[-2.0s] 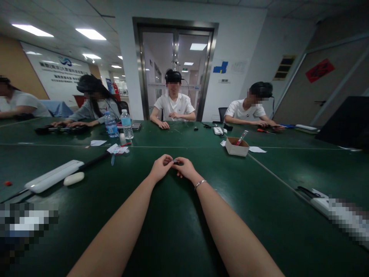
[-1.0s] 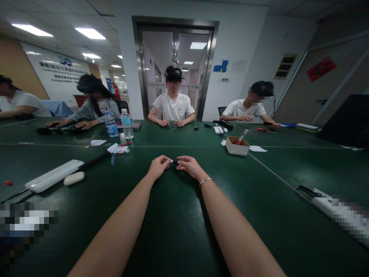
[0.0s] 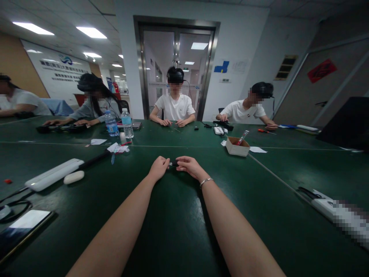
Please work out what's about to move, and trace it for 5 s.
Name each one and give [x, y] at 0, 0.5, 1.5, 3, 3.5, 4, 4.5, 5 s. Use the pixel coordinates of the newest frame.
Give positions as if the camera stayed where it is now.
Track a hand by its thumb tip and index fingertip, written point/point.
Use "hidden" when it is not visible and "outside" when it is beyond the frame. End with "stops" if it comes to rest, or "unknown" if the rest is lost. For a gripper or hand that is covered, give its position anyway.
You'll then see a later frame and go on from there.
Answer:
left hand: [170, 159]/[169, 169] [168, 158]/[167, 167] [172, 162]/[173, 162] [172, 159]/[169, 169] [173, 164]/[172, 161] stops

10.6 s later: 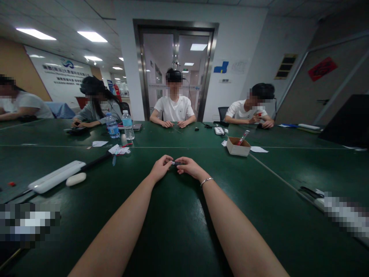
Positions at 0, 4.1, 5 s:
small black plastic device: [177, 163] [167, 163] [177, 162]
right hand: [176, 168]/[176, 162] [234, 201]/[228, 186] [175, 161]/[178, 157]

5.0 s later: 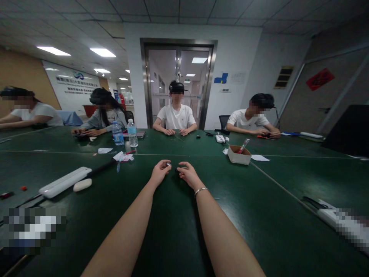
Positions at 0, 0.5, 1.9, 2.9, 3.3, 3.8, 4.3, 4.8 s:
left hand: [172, 166]/[171, 162] [173, 170]/[172, 167] [172, 167]/[172, 170] [170, 167]/[172, 164] stops

